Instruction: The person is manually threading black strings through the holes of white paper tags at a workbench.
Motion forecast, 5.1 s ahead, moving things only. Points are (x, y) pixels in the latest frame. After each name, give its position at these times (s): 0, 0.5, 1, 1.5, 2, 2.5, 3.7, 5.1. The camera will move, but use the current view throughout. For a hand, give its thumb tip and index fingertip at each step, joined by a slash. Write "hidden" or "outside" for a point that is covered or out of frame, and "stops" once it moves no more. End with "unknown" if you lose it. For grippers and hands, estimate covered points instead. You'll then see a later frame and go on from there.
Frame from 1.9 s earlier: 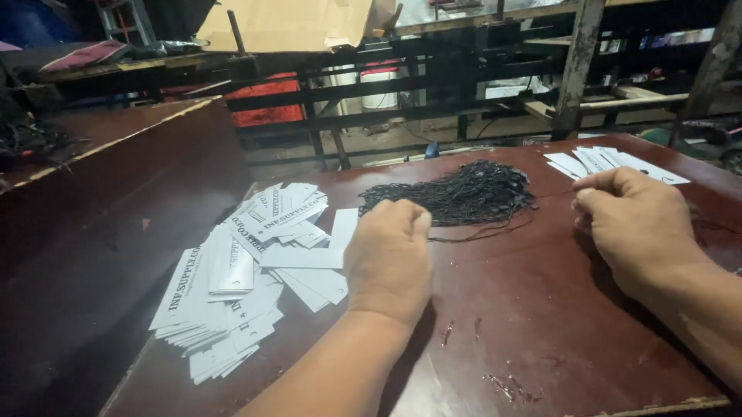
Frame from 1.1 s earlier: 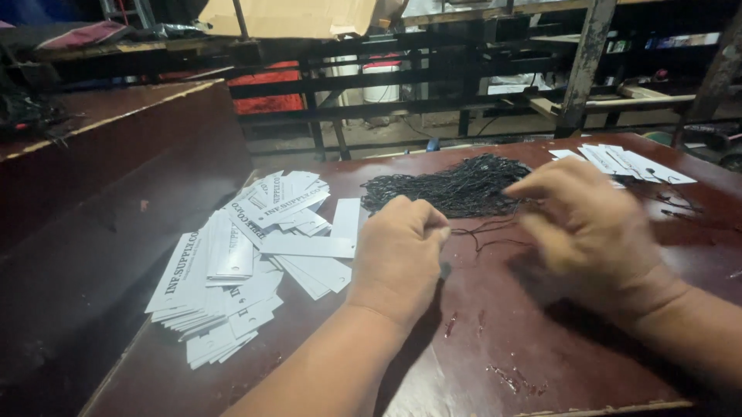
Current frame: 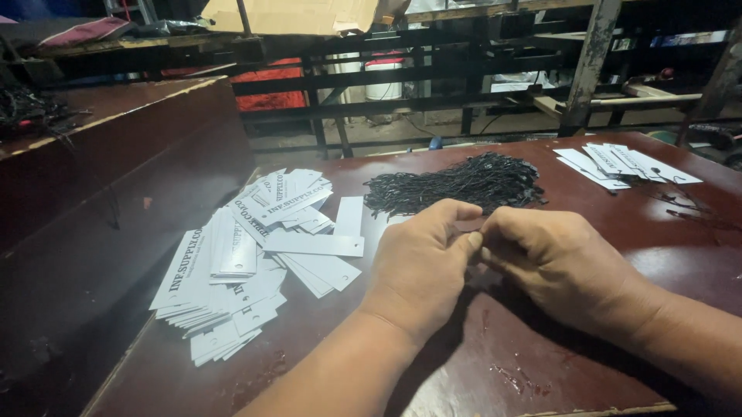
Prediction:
white paper tag: hidden hidden (335, 183) (458, 240) (474, 255) (501, 275) (625, 249) (629, 261)
black string: (480, 244) (486, 230) (488, 228) (488, 236) (489, 231) (490, 228) (506, 231) (555, 260)
left hand: (474, 240)/(481, 218) (303, 209)/(288, 211) (293, 192)/(303, 192) (435, 238)/(426, 212) (468, 208)/(476, 205) (480, 212)/(498, 246) (411, 228)/(424, 244) (573, 294)/(532, 265)
right hand: (477, 263)/(497, 257) (495, 229)/(498, 240) (495, 227)/(499, 241) (487, 236)/(497, 245) (499, 224)/(503, 242) (495, 225)/(503, 242) (586, 224)/(567, 209) (668, 276)/(642, 255)

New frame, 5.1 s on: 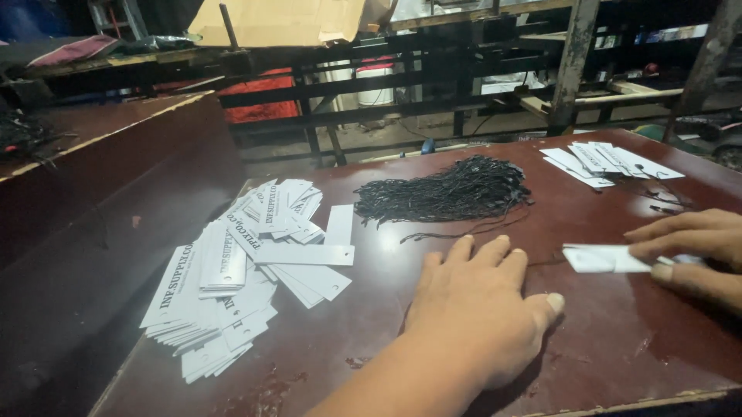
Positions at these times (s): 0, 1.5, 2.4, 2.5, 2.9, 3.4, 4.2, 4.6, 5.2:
white paper tag: (617, 258) (588, 215) (556, 173) stops
black string: (547, 259) (554, 239) (574, 241) (577, 241) (586, 243) hidden hidden hidden hidden
left hand: (558, 294)/(520, 266) (537, 295)/(506, 299) (612, 337)/(574, 289) (637, 344)/(594, 280) (468, 262)/(452, 215) (385, 254)/(373, 229) (419, 260)/(404, 248) (428, 260)/(421, 228) (530, 280)/(526, 192)
right hand: (657, 272)/(631, 251) (624, 231)/(601, 228) (588, 194)/(567, 178) (595, 192)/(570, 179) (618, 190)/(603, 174) (580, 257)/(567, 254) (555, 219)/(553, 223) (552, 221)/(572, 227) (529, 265)/(522, 241)

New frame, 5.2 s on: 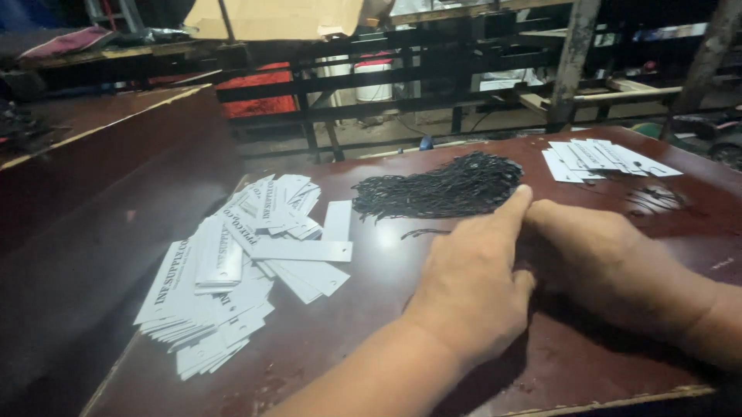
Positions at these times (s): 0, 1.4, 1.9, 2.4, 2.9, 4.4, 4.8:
black string: hidden (495, 240) (472, 248) (441, 248) (441, 239) (457, 227) (455, 233)
left hand: (526, 278)/(523, 189) (396, 233)/(406, 235) (421, 244)/(433, 230) (434, 240)/(439, 226) (351, 249)/(323, 237) (438, 253)/(455, 231) (444, 223)/(456, 248)
right hand: (526, 262)/(519, 239) (573, 206)/(572, 214) (503, 243)/(505, 222) (447, 255)/(453, 256) (456, 237)/(460, 252) (463, 231)/(466, 241) (459, 232)/(465, 250)

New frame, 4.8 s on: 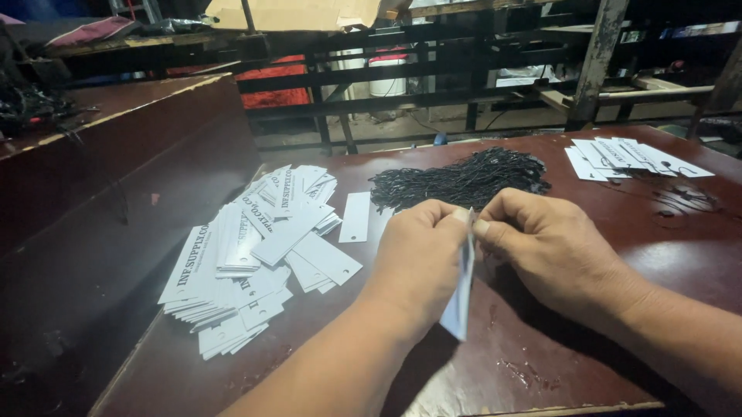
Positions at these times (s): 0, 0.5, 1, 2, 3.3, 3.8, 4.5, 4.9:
white paper tag: (463, 278) (494, 275) (524, 290) (615, 251) hidden (636, 164) (597, 156) (610, 159)
black string: (474, 226) (474, 224) (475, 225) (486, 231) (544, 253) (589, 203) (590, 202) (669, 195)
left hand: (464, 215)/(476, 241) (465, 222)/(465, 240) (460, 224)/(459, 236) (403, 221)/(406, 238) (458, 262)/(455, 278) (494, 276)/(476, 283) (486, 275)/(471, 284) (488, 274)/(474, 284)
right hand: (478, 226)/(483, 244) (477, 236)/(477, 256) (481, 231)/(478, 254) (571, 241)/(538, 236) (621, 225)/(642, 226) (643, 178)/(662, 161) (604, 178)/(613, 149) (680, 236)/(666, 210)

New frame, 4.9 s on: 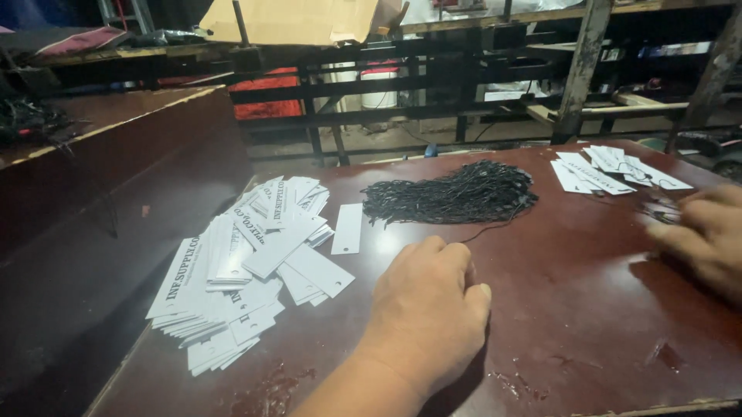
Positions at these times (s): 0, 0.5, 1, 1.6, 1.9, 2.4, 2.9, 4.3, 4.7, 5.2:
white paper tag: hidden hidden hidden hidden hidden hidden hidden (374, 240) (434, 241) (453, 255)
black string: (482, 231) (482, 231) (486, 232) (481, 225) (477, 224) (446, 255) (453, 236) (455, 223) (467, 223) (470, 223)
left hand: (477, 285)/(464, 295) (466, 274)/(460, 286) (432, 260)/(439, 243) (433, 225)/(430, 238) (394, 228)/(399, 241) (446, 237)/(430, 245) (363, 208)/(359, 216) (355, 258)/(363, 240) (432, 248)/(441, 209) (458, 258)/(483, 236)
right hand: (661, 247)/(646, 222) (667, 206)/(665, 201) (576, 219)/(577, 218) (516, 227)/(516, 225) (560, 208)/(545, 212) (448, 267)/(427, 235) (451, 236)/(462, 256) (465, 222)/(471, 236) (481, 225)/(486, 240) (482, 236)/(474, 243)

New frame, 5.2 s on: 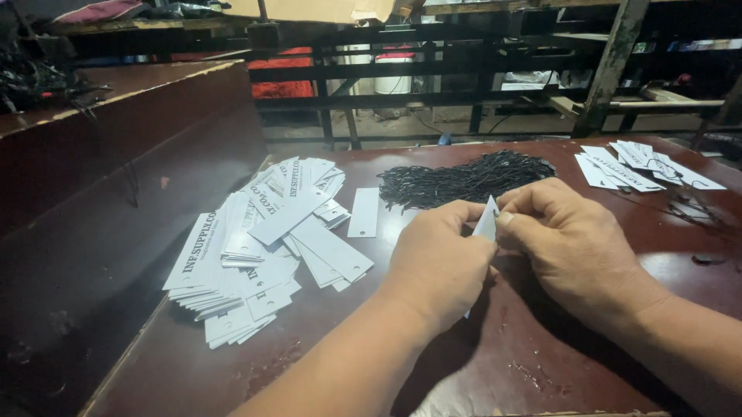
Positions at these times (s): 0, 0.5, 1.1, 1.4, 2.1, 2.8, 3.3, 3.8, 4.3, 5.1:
white paper tag: (482, 243) (517, 271) (596, 247) (668, 251) (692, 240) (651, 164) stops
black string: (496, 212) (490, 221) (522, 204) (542, 237) (554, 279) (609, 250) (695, 205) stops
black string: hidden hidden hidden hidden hidden hidden (527, 211) (534, 214) (542, 219) (537, 220)
left hand: (483, 247)/(510, 226) (488, 223)/(486, 232) (407, 218)/(425, 217) (397, 214)/(409, 210) (484, 232)/(473, 240) (422, 215)/(428, 212) (409, 233)/(396, 226) (411, 235)/(399, 231) (410, 235)/(400, 234) (493, 247)/(495, 185)
right hand: (508, 226)/(498, 233) (494, 223)/(493, 233) (561, 207)/(567, 227) (618, 225)/(588, 214) (698, 209)/(686, 209) (568, 216)/(558, 205) (571, 218)/(554, 200) (577, 218)/(564, 204) (575, 218)/(569, 222) (564, 216)/(582, 216)

